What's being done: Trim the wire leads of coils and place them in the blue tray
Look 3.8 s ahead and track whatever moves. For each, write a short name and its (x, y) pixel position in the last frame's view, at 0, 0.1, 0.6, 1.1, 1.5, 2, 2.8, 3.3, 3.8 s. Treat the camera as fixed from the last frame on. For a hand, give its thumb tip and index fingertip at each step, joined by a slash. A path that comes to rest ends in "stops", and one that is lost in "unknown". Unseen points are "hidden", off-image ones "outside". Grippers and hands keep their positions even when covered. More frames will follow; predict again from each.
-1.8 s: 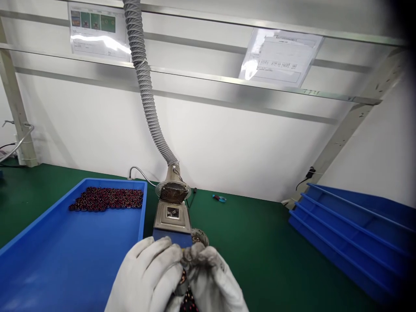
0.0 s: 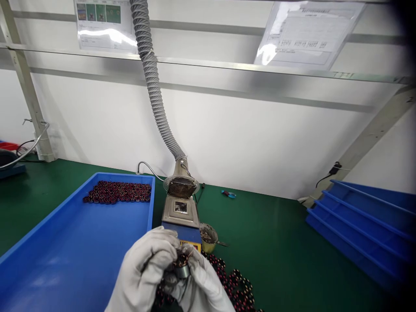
copper-wound ring coil: (182, 265) (183, 263) (178, 263) (187, 259) (183, 267) (186, 270) (183, 257) (182, 266) (181, 274)
left hand: (160, 251)/(170, 259) (159, 248)/(167, 245) (163, 249)/(168, 245) (156, 249)/(160, 240) (184, 271)/(187, 260) (171, 271)/(179, 267) (160, 257)/(163, 262) (162, 237)/(172, 236) (155, 244)/(156, 243)
right hand: (183, 256)/(180, 250) (183, 256)/(181, 250) (179, 258)/(180, 250) (194, 251)/(183, 248) (188, 257)/(177, 250) (188, 258)/(186, 248) (183, 259)/(192, 250) unknown

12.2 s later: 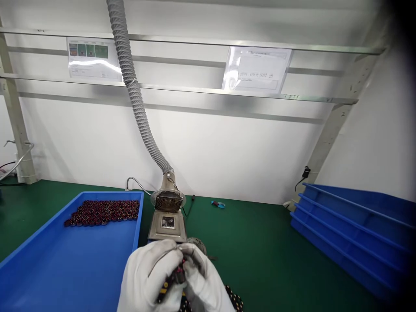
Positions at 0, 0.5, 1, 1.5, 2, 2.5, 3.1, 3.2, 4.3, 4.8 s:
red-wound ring coil: (179, 272) (172, 282) (162, 270) (163, 268) (164, 267) (160, 273) (161, 275) (160, 278) hidden hidden
left hand: (169, 273)/(177, 255) (177, 286)/(178, 266) (161, 281)/(157, 261) (159, 277)/(166, 264) (160, 277)/(164, 256) (137, 259)/(141, 251) (146, 280)/(154, 275) (148, 276)/(152, 276) (125, 257)/(133, 245) (129, 259)/(130, 247)
right hand: (185, 261)/(176, 250) (175, 277)/(175, 281) (161, 268)/(162, 248) (163, 266)/(166, 253) (170, 251)/(166, 251) (163, 255)/(160, 257) (166, 256)/(164, 256) (164, 265)/(163, 258) unknown

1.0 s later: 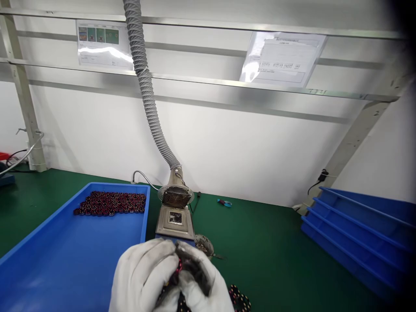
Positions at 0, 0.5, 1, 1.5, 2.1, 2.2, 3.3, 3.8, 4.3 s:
red-wound ring coil: (177, 270) (178, 268) (179, 266) (173, 272) (175, 275) (175, 278) hidden hidden (171, 284)
left hand: (177, 283)/(172, 261) (177, 279)/(182, 265) (175, 277)/(181, 257) (153, 258)/(156, 249) (160, 279)/(169, 275) (163, 276)/(168, 277) (140, 255)/(146, 242) (146, 259)/(144, 244) (138, 250)/(136, 237)
right hand: (178, 269)/(176, 246) (177, 265)/(179, 251) (183, 249)/(178, 249) (176, 254)/(172, 255) (179, 254)/(177, 254) (177, 263)/(175, 256) unknown

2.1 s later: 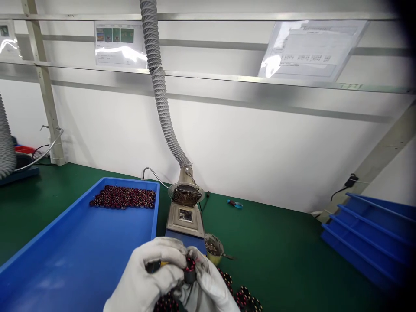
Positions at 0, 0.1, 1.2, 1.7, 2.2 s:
red-wound ring coil: (189, 270) (189, 272) hidden hidden (186, 278)
left hand: (175, 272)/(185, 269) (179, 269)/(185, 270) (158, 248)/(161, 236) (164, 251)/(160, 238) (156, 242)/(152, 231)

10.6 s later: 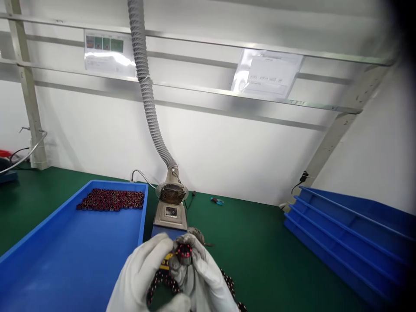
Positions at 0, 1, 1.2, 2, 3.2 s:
red-wound ring coil: (185, 254) (183, 242) (182, 247) (177, 244) hidden
left hand: (180, 278)/(172, 241) (179, 247)/(179, 236) (178, 245)/(180, 235) (173, 245)/(176, 244) (173, 242)/(174, 243)
right hand: (188, 253)/(180, 242) (182, 246)/(181, 233) (179, 244)/(175, 236) (174, 239)/(173, 239) (174, 237)/(170, 239)

